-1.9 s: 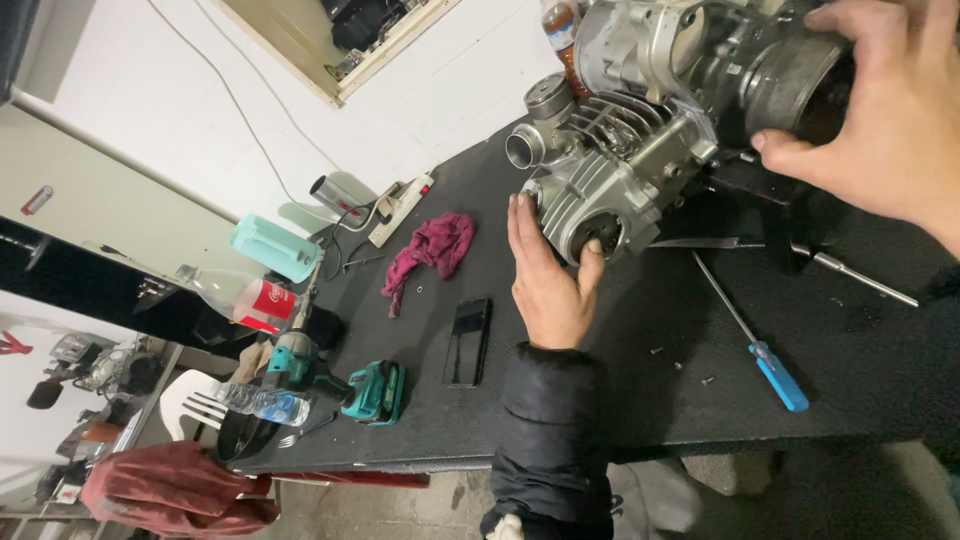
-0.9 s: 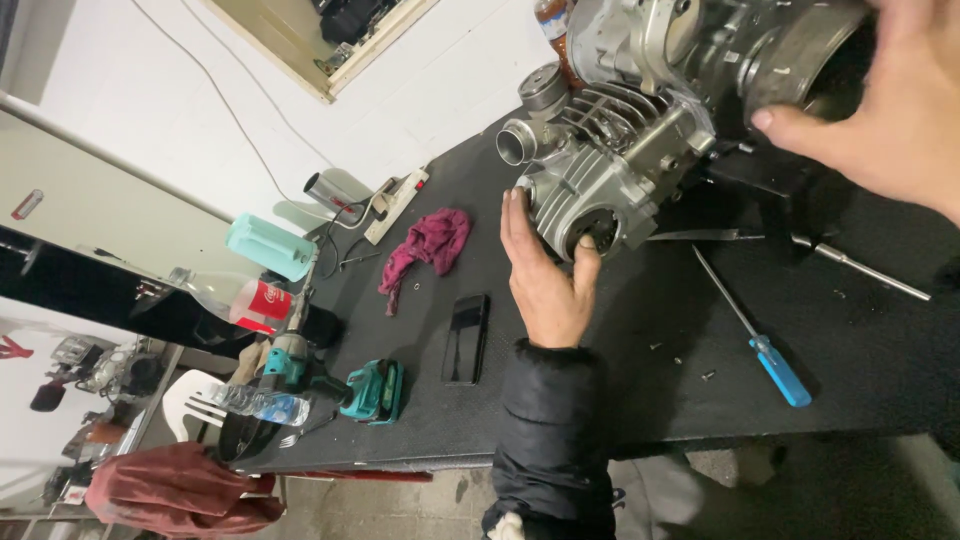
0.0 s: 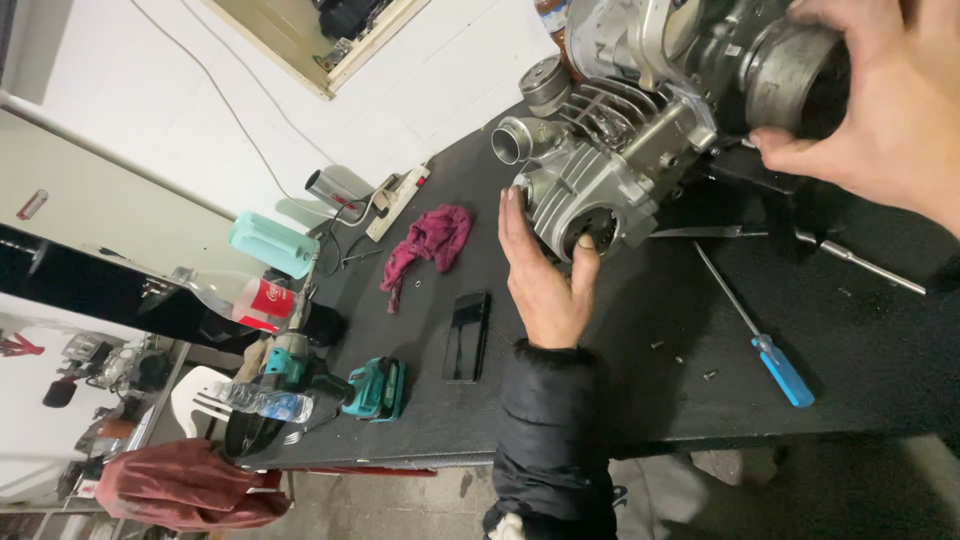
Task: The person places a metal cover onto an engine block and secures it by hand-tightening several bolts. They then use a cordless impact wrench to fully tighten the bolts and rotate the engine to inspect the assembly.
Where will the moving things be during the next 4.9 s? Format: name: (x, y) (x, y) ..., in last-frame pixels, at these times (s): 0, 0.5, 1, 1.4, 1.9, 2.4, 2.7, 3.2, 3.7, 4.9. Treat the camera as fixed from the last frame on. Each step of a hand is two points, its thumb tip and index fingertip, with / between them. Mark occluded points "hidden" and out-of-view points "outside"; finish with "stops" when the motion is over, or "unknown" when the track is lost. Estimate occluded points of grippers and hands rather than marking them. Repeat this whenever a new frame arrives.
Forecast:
round metal flywheel: (798, 81) (797, 85) (804, 86) (803, 87) (780, 74) stops
small metal bolt: (679, 359) (679, 359) (679, 359) (679, 359) (652, 357) (653, 277) (624, 253) (593, 241) (547, 243) (549, 235)
left hand: (582, 239)/(507, 189) (581, 240)/(506, 191) (584, 238)/(508, 189) (587, 240)/(511, 190) (582, 240)/(503, 194) (572, 245)/(492, 196) (569, 246)/(492, 197) (569, 248)/(491, 202) stops
right hand: (777, 128)/(821, 32) (780, 134)/(801, 28) (783, 138)/(794, 43) (787, 144)/(792, 35) (668, 371)/(661, 344) (674, 280)/(671, 268) (651, 257)/(640, 239) (626, 239)/(626, 220) (577, 243)/(580, 228) (573, 229)/(589, 224)

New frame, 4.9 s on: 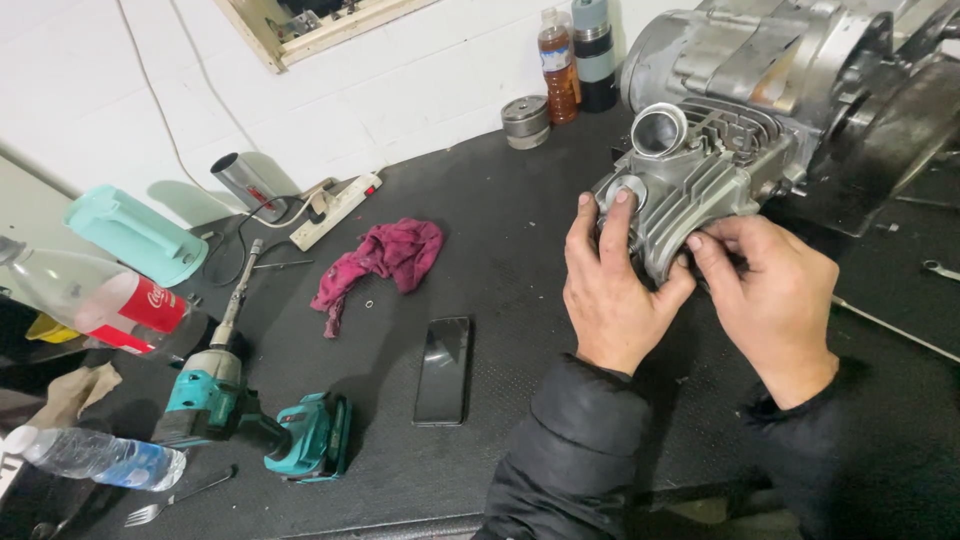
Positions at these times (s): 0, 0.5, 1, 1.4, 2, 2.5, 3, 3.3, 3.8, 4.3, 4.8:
small metal bolt: (741, 413) (741, 413) (741, 413) (741, 413) (741, 413) (741, 413) (741, 413) (741, 413) (741, 413) (739, 423) (724, 276)
right hand: (696, 236)/(713, 234) (692, 240)/(708, 236) (695, 250)/(716, 234) (697, 243)/(719, 240) (696, 238)/(709, 240) (696, 237)/(712, 238) (701, 237)/(713, 241) (700, 238)/(711, 247) (705, 246)/(718, 259) (752, 433)/(750, 415) (744, 291)/(744, 270)

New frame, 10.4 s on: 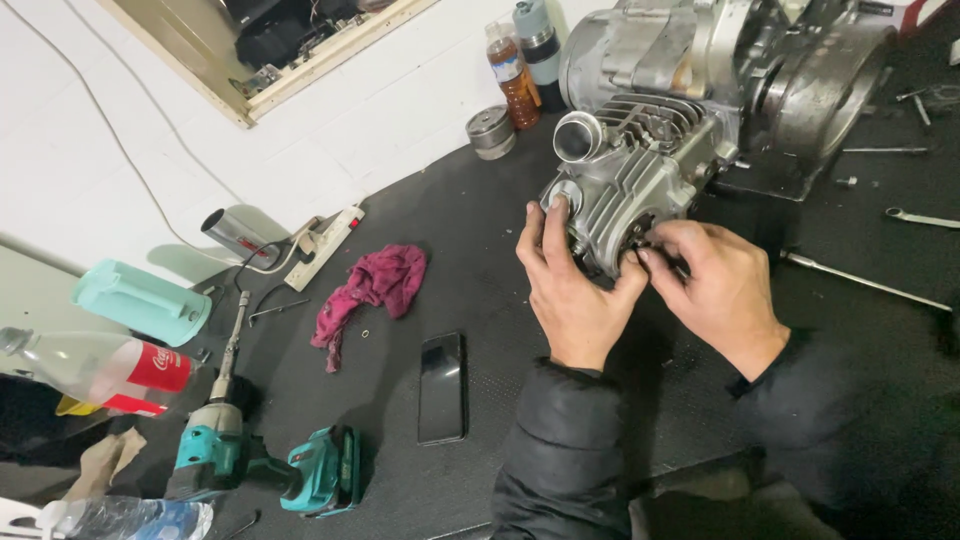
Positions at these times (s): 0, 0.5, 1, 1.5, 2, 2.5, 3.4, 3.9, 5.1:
small metal bolt: (667, 363) (667, 363) (663, 364) (658, 262) (629, 252) (629, 248) (629, 249) (627, 246) (628, 238)
left hand: (630, 253)/(555, 196) (632, 253)/(553, 199) (617, 262)/(553, 200) (598, 257)/(556, 202) stops
right hand: (644, 250)/(658, 233) (644, 245)/(660, 241) (672, 379)/(663, 356) (669, 270)/(667, 253) (640, 257)/(640, 240) (639, 255)/(643, 238) (634, 255)/(642, 240) (629, 250)/(644, 242) (625, 248)/(644, 258)

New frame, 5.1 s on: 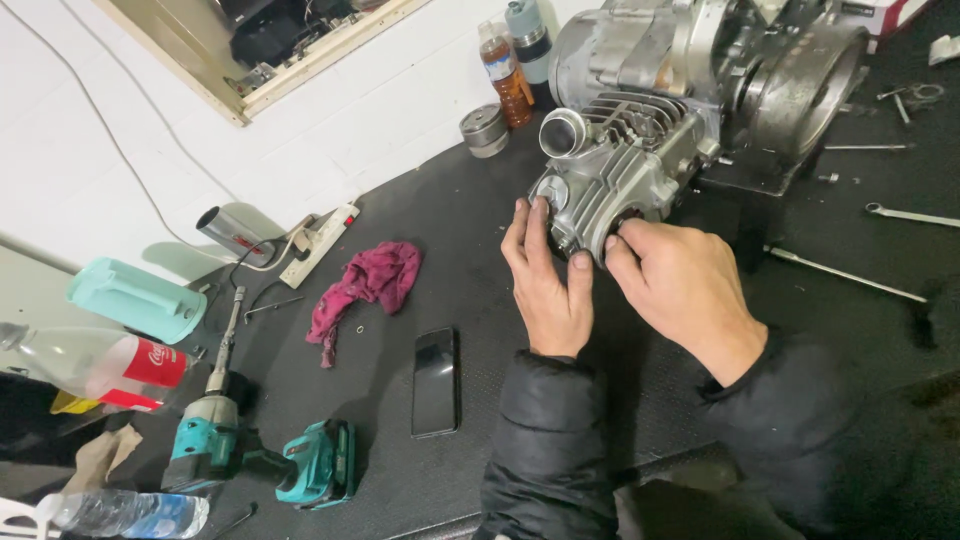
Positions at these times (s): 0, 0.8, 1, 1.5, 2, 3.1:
right hand: (610, 244)/(629, 254) (614, 250)/(625, 234) (615, 258)/(623, 238) (616, 252)/(625, 236) (614, 248)/(624, 232) (618, 251)/(634, 231)

